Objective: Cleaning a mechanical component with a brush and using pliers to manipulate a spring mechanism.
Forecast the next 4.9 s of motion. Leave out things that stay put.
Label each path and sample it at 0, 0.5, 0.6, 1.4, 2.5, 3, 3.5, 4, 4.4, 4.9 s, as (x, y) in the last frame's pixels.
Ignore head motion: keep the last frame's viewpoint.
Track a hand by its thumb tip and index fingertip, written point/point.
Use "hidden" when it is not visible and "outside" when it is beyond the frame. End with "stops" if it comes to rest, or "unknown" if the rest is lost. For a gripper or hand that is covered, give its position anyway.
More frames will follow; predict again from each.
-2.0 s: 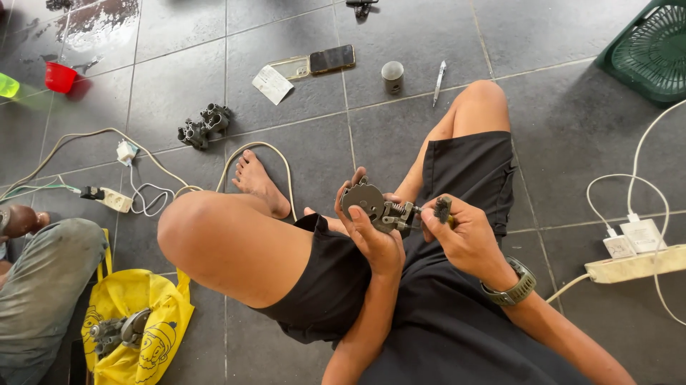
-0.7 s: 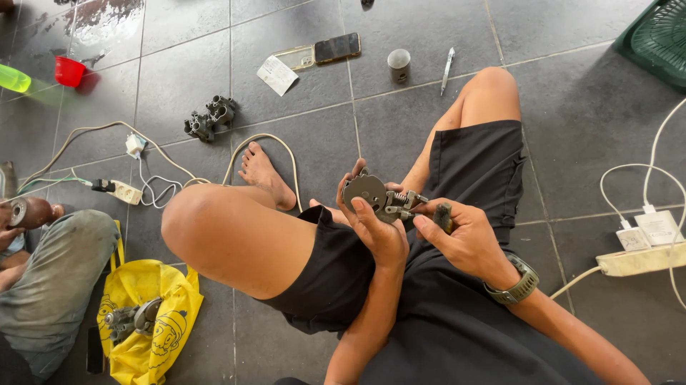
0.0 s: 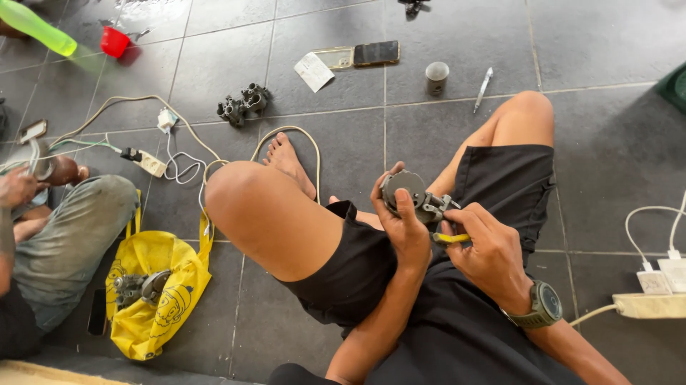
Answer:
right hand: (443, 222)/(445, 216) (444, 224)/(449, 223) (444, 224)/(449, 224) (447, 229)/(448, 217) (448, 233)/(453, 218) (449, 241)/(452, 220) stops

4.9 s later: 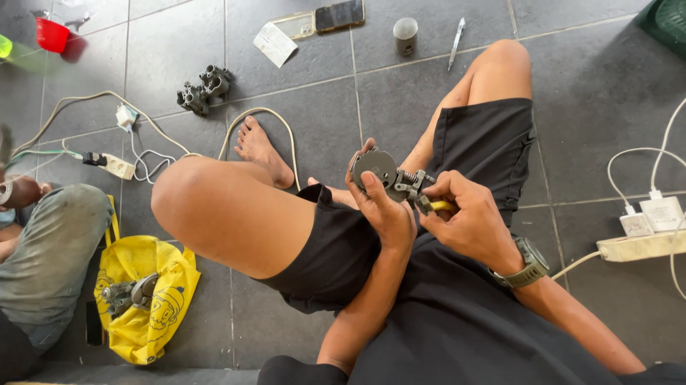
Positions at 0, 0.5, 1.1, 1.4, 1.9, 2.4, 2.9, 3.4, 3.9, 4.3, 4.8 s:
yellow-handled brush: (439, 205) (435, 213) (440, 218) (443, 216) (445, 218) (448, 220) (448, 219) (448, 217) (446, 218) (451, 217) (453, 227)
left hand: (364, 177)/(356, 156) (361, 180)/(356, 158) (357, 185)/(353, 158) (366, 181)/(360, 157) (369, 179)/(362, 156) (373, 175)/(371, 154) (374, 175)/(371, 155) (376, 175)/(373, 156) (369, 174)/(370, 155) (367, 175)/(370, 154) (359, 183)/(355, 158)
right hand: (425, 213)/(429, 196) (417, 204)/(427, 197) (417, 203)/(415, 193) (420, 203)/(423, 196) (416, 206)/(428, 200) (426, 204)/(427, 195) (431, 203)/(432, 195) (429, 204)/(437, 206) (427, 206)/(430, 194) (432, 204)/(436, 190) (424, 207)/(428, 197)

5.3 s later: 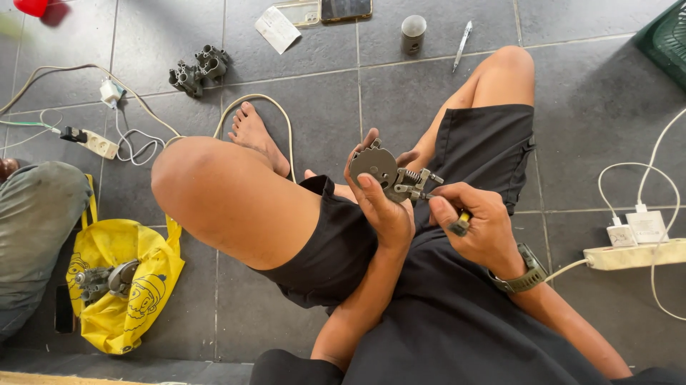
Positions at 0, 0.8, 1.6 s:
yellow-handled brush: (463, 221) (444, 216) (451, 221)
left hand: (360, 178)/(359, 149) (372, 172)/(365, 148) (358, 176)/(358, 147)

